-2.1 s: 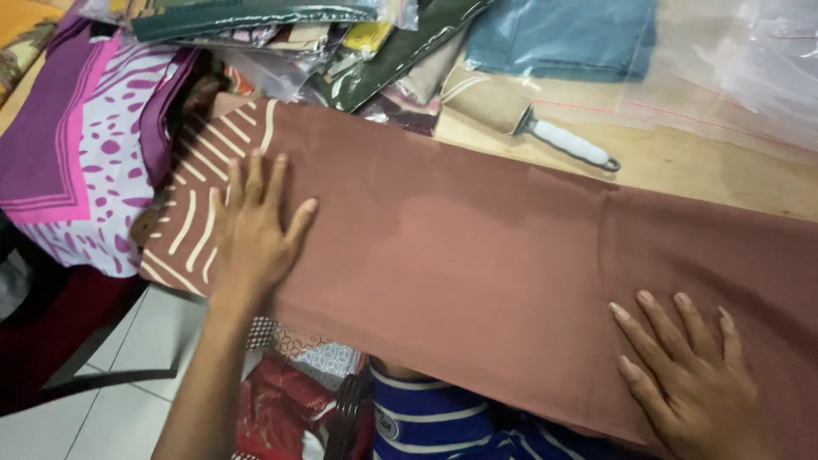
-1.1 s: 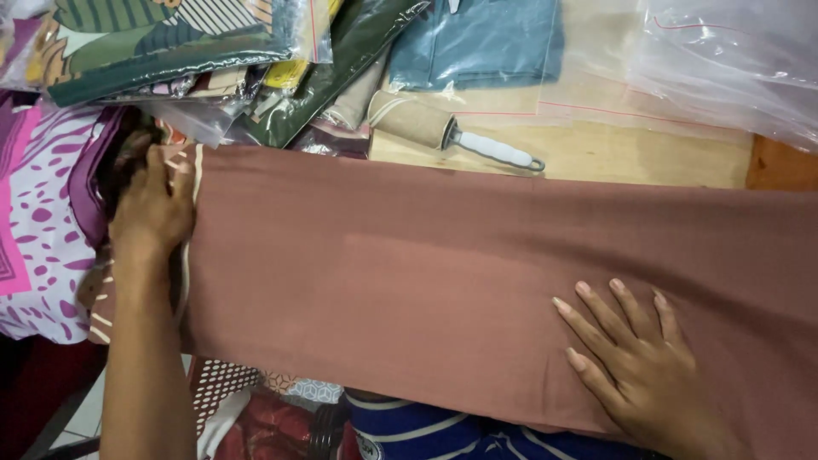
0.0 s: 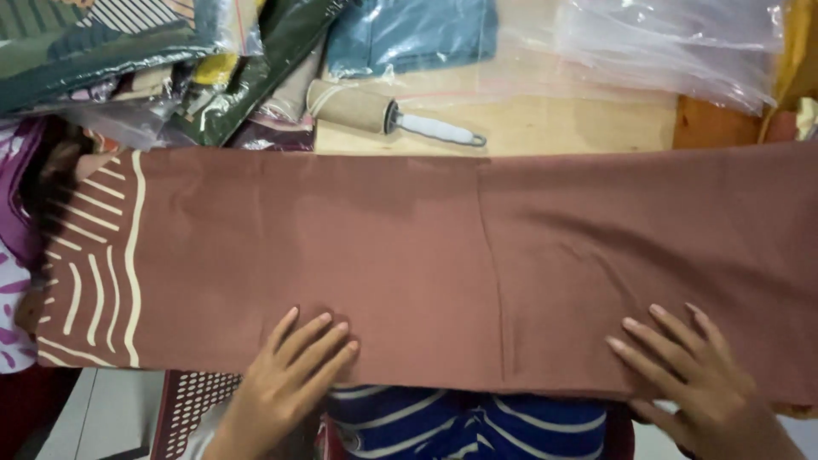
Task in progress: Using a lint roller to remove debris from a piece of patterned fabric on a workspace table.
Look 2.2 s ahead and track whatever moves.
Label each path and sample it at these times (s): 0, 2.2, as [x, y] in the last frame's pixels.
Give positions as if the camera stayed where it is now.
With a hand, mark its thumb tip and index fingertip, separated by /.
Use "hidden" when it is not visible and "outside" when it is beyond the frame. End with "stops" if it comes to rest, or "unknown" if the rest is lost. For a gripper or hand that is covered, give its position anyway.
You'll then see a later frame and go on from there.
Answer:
brown patterned scarf: [492, 272] [492, 189]
left hand: [328, 377]/[355, 347] [86, 271]/[72, 231]

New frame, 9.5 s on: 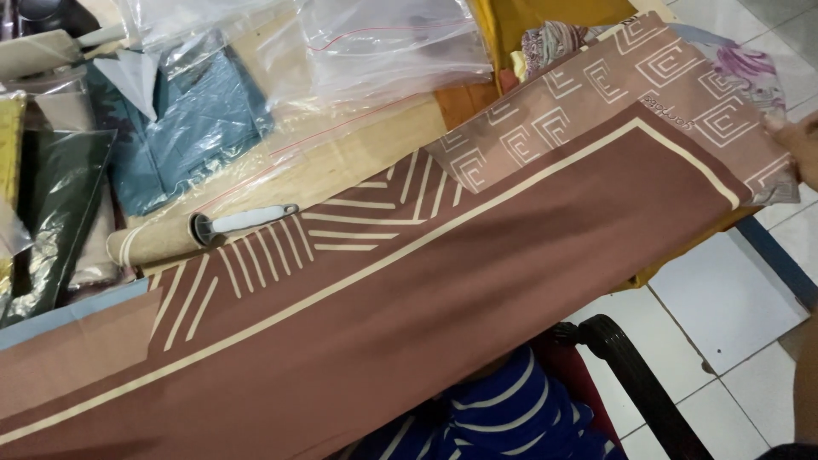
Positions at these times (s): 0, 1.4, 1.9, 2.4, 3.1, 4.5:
brown patterned scarf: [339, 313] [373, 313] [379, 303] [370, 314] stops
lint roller with white-grey handle: [201, 230] [201, 230] [201, 230] [205, 217] [211, 202] [440, 29]

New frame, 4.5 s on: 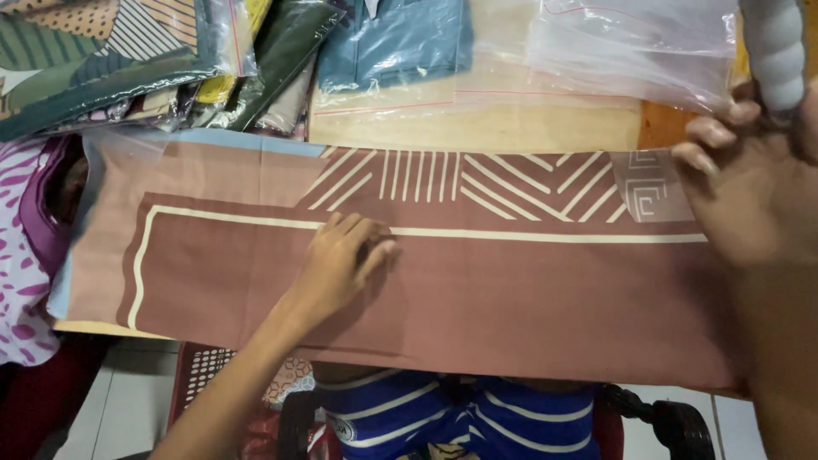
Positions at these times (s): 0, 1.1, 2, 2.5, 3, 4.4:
lint roller with white-grey handle: [771, 26] outside outside outside outside outside
left hand: [395, 252]/[388, 243] [577, 269]/[565, 250] [572, 279]/[590, 229] [571, 278]/[592, 229] [640, 259]/[594, 217] outside
right hand: [808, 95]/[746, 88] outside outside outside outside outside

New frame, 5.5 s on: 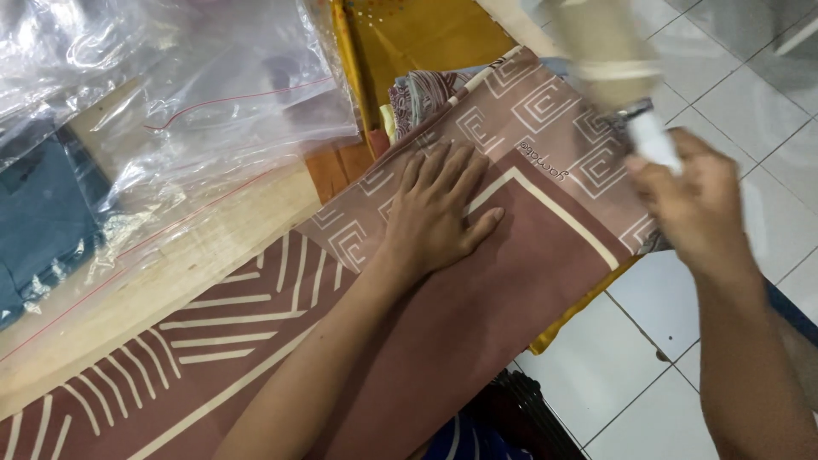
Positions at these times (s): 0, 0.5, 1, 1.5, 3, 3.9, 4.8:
lint roller with white-grey handle: [631, 106] [543, 152] [572, 111] [561, 107] [594, 81] [548, 133] [584, 135]
left hand: [500, 211]/[486, 160] [486, 176]/[456, 134] [479, 182]/[449, 130] stops
right hand: [624, 165]/[630, 143] [556, 171]/[580, 176] [578, 128]/[609, 161] [579, 131]/[603, 160] [605, 107]/[629, 138] [567, 152]/[588, 173] [612, 141]/[608, 147]

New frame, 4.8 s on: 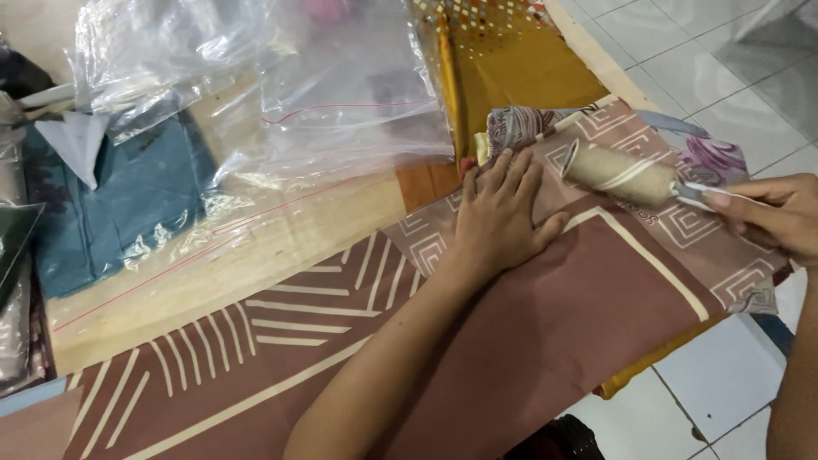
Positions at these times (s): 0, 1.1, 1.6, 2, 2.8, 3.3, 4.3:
lint roller with white-grey handle: [674, 188] [680, 172] [705, 133] [675, 161] [677, 137] [663, 160] [672, 117]
right hand: [705, 197]/[697, 203] [714, 170]/[727, 163] [760, 134]/[771, 138] [731, 123]/[716, 151] [734, 134]/[733, 140] [727, 145]/[716, 146] [729, 140]/[732, 135]

